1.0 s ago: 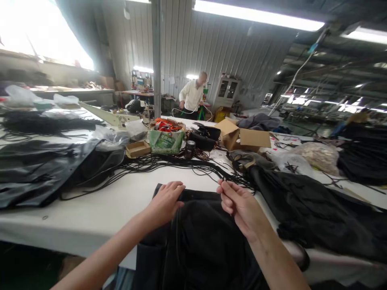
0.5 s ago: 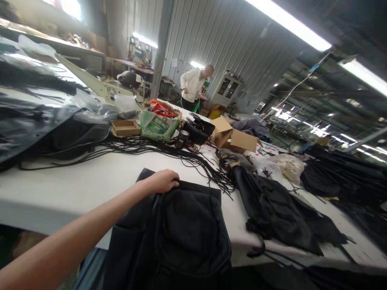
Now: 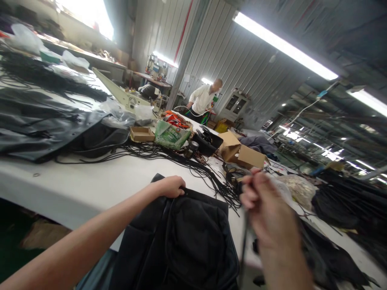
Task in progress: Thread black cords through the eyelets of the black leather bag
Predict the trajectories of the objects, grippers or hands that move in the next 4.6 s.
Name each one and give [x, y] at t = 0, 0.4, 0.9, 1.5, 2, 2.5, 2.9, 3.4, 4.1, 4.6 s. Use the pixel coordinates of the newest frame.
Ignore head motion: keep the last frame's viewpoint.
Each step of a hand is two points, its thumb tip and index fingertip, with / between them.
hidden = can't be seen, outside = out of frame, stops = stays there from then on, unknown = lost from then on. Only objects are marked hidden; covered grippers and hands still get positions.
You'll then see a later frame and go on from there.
black leather bag: [180, 240] [175, 230] [173, 233] [176, 221] [176, 223] [188, 222] [191, 225] [193, 224] [189, 224] [189, 227]
black cord: [202, 194] [195, 194] [190, 196] [188, 192] [186, 194] [194, 189] [210, 196] stops
left hand: [182, 193]/[183, 192] [180, 192]/[187, 192] [181, 194]/[188, 194] [183, 187]/[187, 191] [184, 196]/[185, 194] [194, 186]/[195, 188] [209, 198]/[206, 196] [206, 202]/[210, 202] [209, 205]/[210, 203] [210, 204]/[207, 202]

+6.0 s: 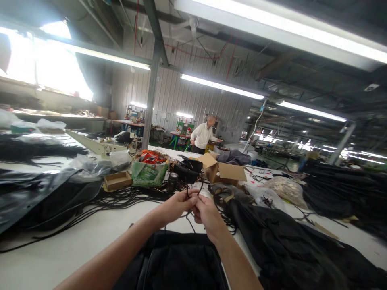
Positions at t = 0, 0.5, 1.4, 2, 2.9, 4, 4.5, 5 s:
black cord: [189, 208] [189, 206] [193, 181] [186, 193] [191, 170] [193, 174] [179, 179] [172, 185]
left hand: [200, 196]/[202, 193] [195, 188]/[201, 190] [197, 122]/[198, 131] [198, 143]/[193, 154] [200, 117]/[203, 127] [203, 121]/[204, 132] [188, 136]/[192, 144] [184, 138]/[189, 147]
right hand: [191, 191]/[193, 202] [185, 192]/[187, 203] [190, 171]/[188, 180] [184, 191]/[182, 201] [189, 152]/[184, 162] [193, 158]/[184, 165] [198, 169]/[193, 175] [188, 181]/[193, 171]

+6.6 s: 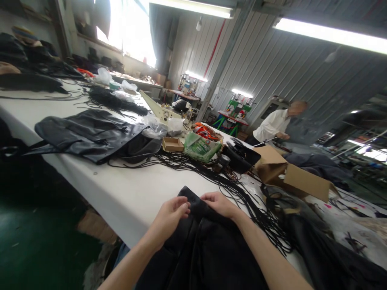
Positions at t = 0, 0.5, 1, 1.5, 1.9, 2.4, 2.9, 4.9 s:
black leather bag: [203, 251] [199, 250] [201, 251] [198, 251] [198, 250] [198, 251] [200, 249] [221, 252]

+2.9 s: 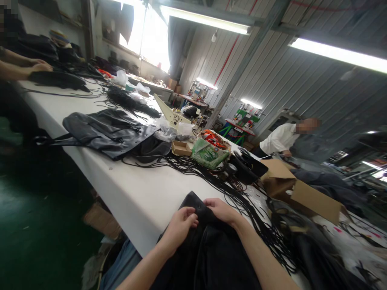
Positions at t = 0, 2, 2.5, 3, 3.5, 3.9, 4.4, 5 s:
black leather bag: [206, 254] [221, 256] [213, 259] [215, 268] [224, 286] outside outside outside
black cord: [197, 213] hidden [171, 177] [165, 182] [192, 215] [172, 210] [177, 208] [179, 210]
right hand: [202, 213]/[201, 212] [209, 213]/[208, 214] [197, 182]/[198, 198] [200, 201]/[206, 209] [203, 228]/[207, 216] [204, 232]/[207, 218] [205, 234]/[207, 219] [216, 240]/[208, 225]

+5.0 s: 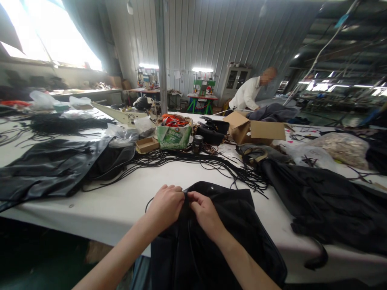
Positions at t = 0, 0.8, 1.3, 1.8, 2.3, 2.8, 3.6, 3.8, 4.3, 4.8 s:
black leather bag: [215, 242] [211, 239] [208, 234] [207, 230] [201, 231] [193, 229] [191, 229] [188, 228] [188, 232] [195, 230]
black cord: [149, 203] [208, 178] [214, 175] [215, 173] [206, 174] [191, 187] [188, 186] [186, 185] [189, 178] [192, 172]
left hand: [180, 200]/[182, 206] [179, 186]/[170, 177] [188, 179]/[180, 189] [173, 175]/[168, 184] [171, 188]/[177, 188] [176, 184]/[181, 186] [163, 167]/[175, 187] [154, 169]/[174, 185] [164, 184]/[171, 178] [168, 194]/[172, 176]
right hand: [190, 206]/[181, 199] [222, 172]/[215, 175] [237, 168]/[233, 169] [232, 168]/[230, 167] [209, 171]/[204, 170] [197, 185]/[193, 187] [193, 187]/[189, 187] [191, 189]/[189, 187] [188, 193]/[186, 189] [197, 167]/[192, 160]

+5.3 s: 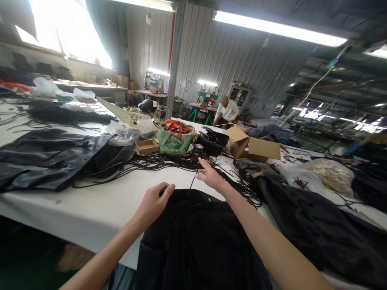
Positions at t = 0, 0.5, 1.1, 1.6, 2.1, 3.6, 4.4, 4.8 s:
black leather bag: [197, 244] [201, 240] [203, 225] [210, 224] [219, 217] [212, 223] [201, 230] [196, 226]
black cord: [193, 182] [225, 205] [241, 204] [245, 204] [256, 201] [238, 213] [240, 223] [230, 233]
left hand: [173, 185]/[171, 195] [201, 189]/[196, 190] [243, 233]/[229, 227] [238, 213]/[233, 218] [258, 186]/[245, 203] [234, 209]/[239, 216] [234, 218]/[239, 225] [224, 231]/[232, 235]
right hand: [195, 175]/[198, 160] [224, 213]/[222, 214] [257, 202]/[248, 197] [257, 197]/[258, 198] [273, 188]/[270, 190] [259, 224]/[260, 241] [263, 231]/[254, 220] [262, 230]/[256, 222]

